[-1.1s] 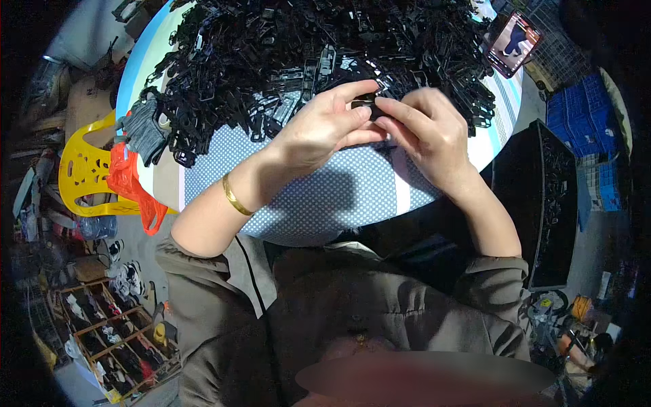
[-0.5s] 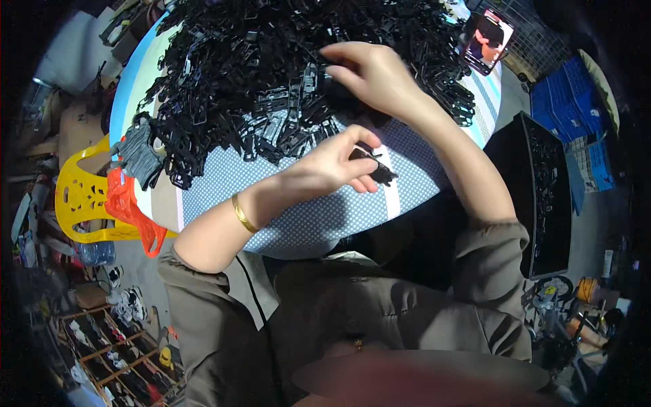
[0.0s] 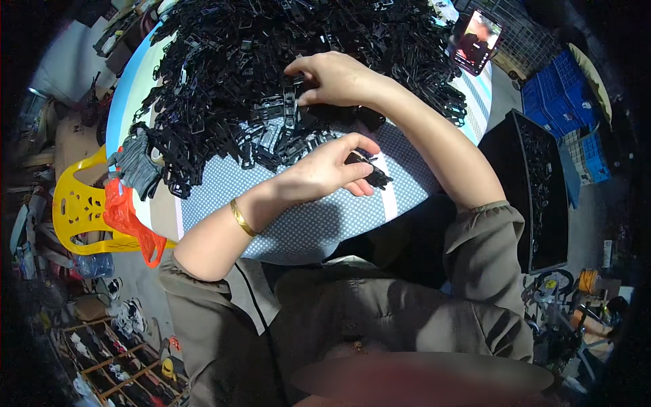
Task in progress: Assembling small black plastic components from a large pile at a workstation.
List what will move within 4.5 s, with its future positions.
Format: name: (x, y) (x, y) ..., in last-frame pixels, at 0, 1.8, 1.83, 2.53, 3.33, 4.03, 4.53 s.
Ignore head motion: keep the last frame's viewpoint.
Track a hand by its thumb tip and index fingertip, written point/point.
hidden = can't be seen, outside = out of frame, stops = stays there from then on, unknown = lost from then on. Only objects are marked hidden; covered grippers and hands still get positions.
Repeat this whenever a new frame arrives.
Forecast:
black plastic clip body: (369, 171) (349, 125) (348, 125) hidden hidden hidden hidden
black plastic clip body: hidden hidden hidden hidden (326, 104) (322, 79) (327, 83)
left hand: (370, 166)/(373, 155) (343, 122)/(343, 98) (344, 123)/(345, 98) (368, 183)/(380, 157) (314, 112)/(311, 102) (300, 80)/(308, 74) (305, 84)/(316, 78)
right hand: (301, 97)/(291, 68) (367, 136)/(361, 109) (369, 138)/(363, 114) (379, 116)/(377, 108) (356, 136)/(347, 120) (350, 140)/(345, 130) (354, 142)/(355, 132)

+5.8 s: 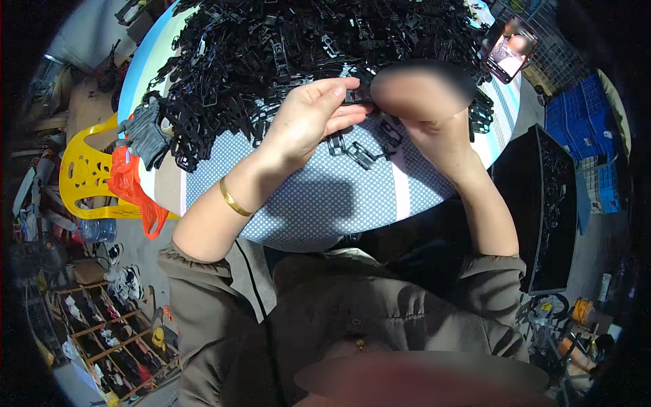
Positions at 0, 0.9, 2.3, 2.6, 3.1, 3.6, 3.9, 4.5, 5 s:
black plastic clip body: (358, 96) (302, 40) (368, 103) (370, 99) (362, 101) (407, 192) hidden hidden hidden
black plastic clip body: hidden hidden hidden hidden hidden hidden hidden (331, 67) (348, 93)
black plastic buckle frame: hidden hidden hidden hidden hidden hidden (363, 155) (371, 113) hidden
left hand: (340, 85)/(356, 85) (278, 41)/(286, 34) (346, 90)/(363, 88) (350, 92)/(368, 91) (360, 102)/(366, 80) (401, 199)/(424, 179) (393, 249)/(413, 226) (319, 78)/(314, 68) (353, 101)/(365, 81)
right hand: (389, 104)/(385, 91) (354, 106)/(339, 92) (382, 114)/(367, 81) (386, 112)/(370, 79) (371, 116)/(366, 75) (425, 85)/(401, 94) (365, 162)/(357, 139) (384, 117)/(380, 105) (385, 107)/(383, 93)

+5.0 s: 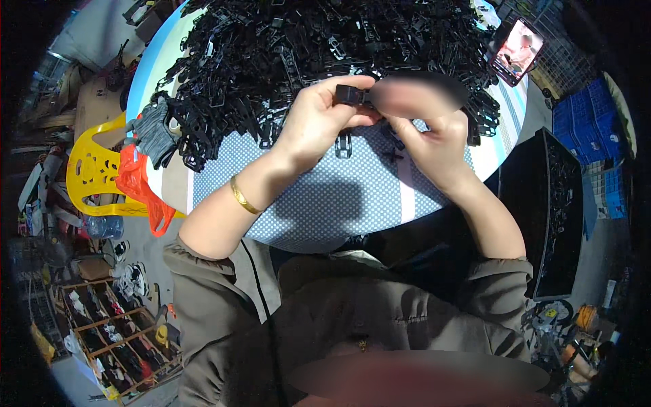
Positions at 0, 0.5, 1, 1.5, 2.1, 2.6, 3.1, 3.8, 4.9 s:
black plastic clip body: (353, 96) (361, 104) (310, 39) (331, 59) (360, 84) (370, 92) (420, 194) hidden hidden
small black plastic insert: hidden hidden hidden (366, 55) (373, 87) hidden hidden hidden hidden
left hand: (358, 104)/(370, 84) (347, 87)/(370, 86) (283, 34)/(294, 30) (301, 54)/(316, 49) (345, 82)/(351, 66) (364, 97)/(360, 63) (334, 60)/(327, 36) (358, 95)/(354, 62) (349, 85)/(361, 80)
right hand: (390, 109)/(388, 96) (382, 128)/(372, 111) (371, 93)/(352, 72) (375, 61)/(372, 40) (378, 82)/(389, 98) (394, 103)/(390, 76) (438, 197)/(429, 176) (392, 144)/(395, 122) (386, 115)/(382, 89)

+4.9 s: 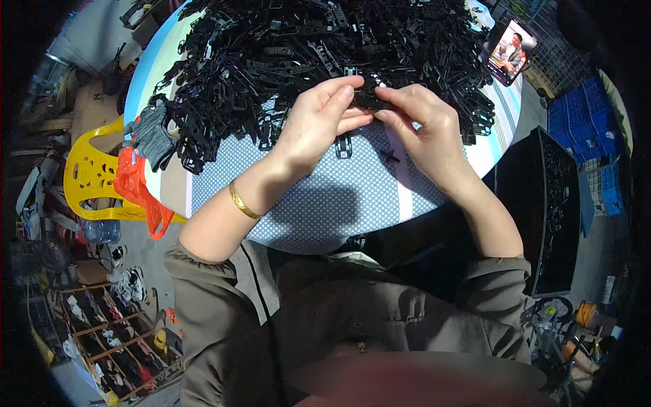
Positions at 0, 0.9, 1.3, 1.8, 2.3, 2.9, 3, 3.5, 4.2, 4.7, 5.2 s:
black plastic clip body: (367, 99) (380, 111) (377, 122) (373, 108) (366, 96) (367, 107) (373, 105) (400, 188) hidden hidden hidden
small black plastic insert: hidden hidden hidden (372, 52) (401, 85) hidden hidden hidden hidden hidden hidden
black plastic clip body: hidden hidden hidden hidden hidden hidden hidden hidden (284, 53) (333, 79) (363, 103)
black plastic buckle frame: (344, 146) (344, 146) (344, 146) (344, 146) (344, 146) (344, 146) (344, 146) (344, 146) (341, 148) (384, 122) (385, 103)
left hand: (346, 86)/(358, 81) (377, 118)/(377, 100) (380, 129)/(383, 113) (360, 99)/(370, 93) (340, 90)/(356, 85) (359, 106)/(362, 86) (363, 109)/(364, 84) (295, 65)/(280, 42) (292, 52)/(273, 40) (333, 80)/(336, 67) (349, 95)/(363, 89)
right hand: (382, 116)/(379, 89) (351, 53)/(339, 36) (292, 54)/(278, 43) (370, 65)/(374, 45) (401, 92)/(399, 57) (386, 123)/(381, 95) (386, 121)/(382, 94) (430, 187)/(418, 169) (348, 162)/(337, 140) (392, 138)/(377, 100) (388, 111)/(376, 90)

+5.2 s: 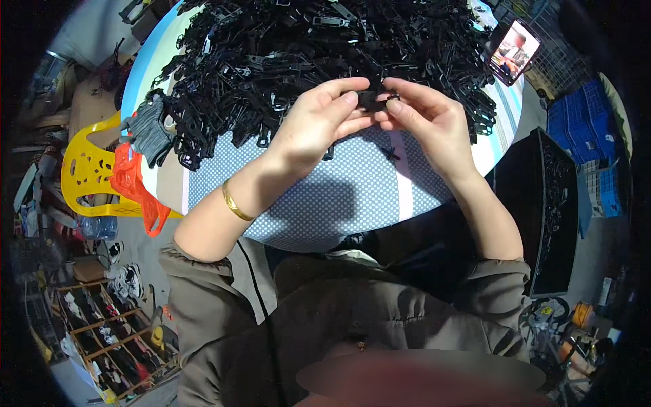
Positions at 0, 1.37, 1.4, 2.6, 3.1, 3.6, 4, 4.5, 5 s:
black plastic clip body: (364, 100) (364, 86) (358, 71) (370, 84) (378, 93) (364, 91) (404, 213) hidden hidden
black plastic buckle frame: hidden hidden hidden (366, 127) (366, 127) (366, 127) (366, 127) (384, 102) (390, 86)
left hand: (350, 91)/(364, 85) (342, 81)/(346, 60) (336, 73)/(340, 53) (337, 77)/(357, 72) (344, 82)/(356, 71) (362, 97)/(359, 62) (397, 229)/(420, 199) (339, 98)/(354, 86) (354, 96)/(364, 77)
right hand: (390, 108)/(378, 87) (373, 102)/(373, 74) (376, 96)/(374, 69) (372, 93)/(373, 66) (377, 105)/(377, 79) (382, 105)/(371, 84) (387, 127)/(366, 112) (384, 113)/(377, 87) (402, 90)/(396, 64)

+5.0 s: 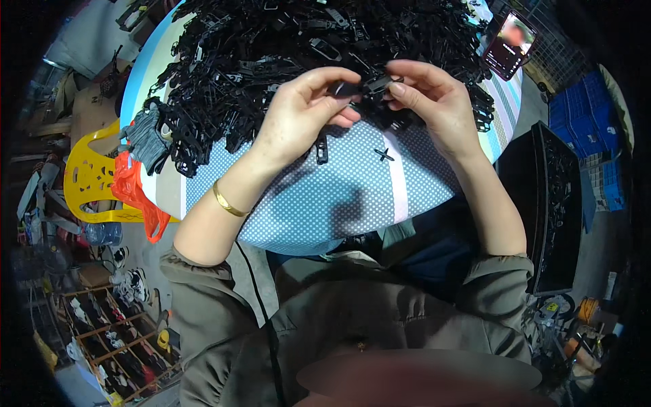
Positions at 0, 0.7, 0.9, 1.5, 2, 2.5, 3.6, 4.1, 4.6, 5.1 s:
black plastic clip body: (344, 90) (355, 99) (349, 100) (371, 121) (353, 95) (354, 102) (404, 194) hidden hidden hidden
small black plastic insert: hidden hidden hidden hidden hidden hidden hidden (363, 94) (303, 45) (350, 112)
black plastic buckle frame: (321, 150) (321, 150) (321, 150) (321, 150) (321, 150) (321, 150) (321, 150) (317, 149) (312, 149) (369, 113)
left hand: (344, 97)/(354, 78) (335, 100)/(356, 85) (348, 108)/(350, 70) (357, 111)/(365, 103) (335, 88)/(351, 81) (349, 104)/(355, 83) (395, 205)/(409, 181) (357, 102)/(367, 95) (290, 55)/(297, 43) (344, 97)/(362, 106)
right hand: (392, 89)/(386, 62) (387, 106)/(383, 83) (379, 112)/(370, 89) (365, 64)/(366, 45) (373, 89)/(368, 77) (373, 107)/(368, 94) (394, 116)/(390, 103) (372, 106)/(376, 109) (338, 161)/(321, 152) (396, 111)/(383, 103)

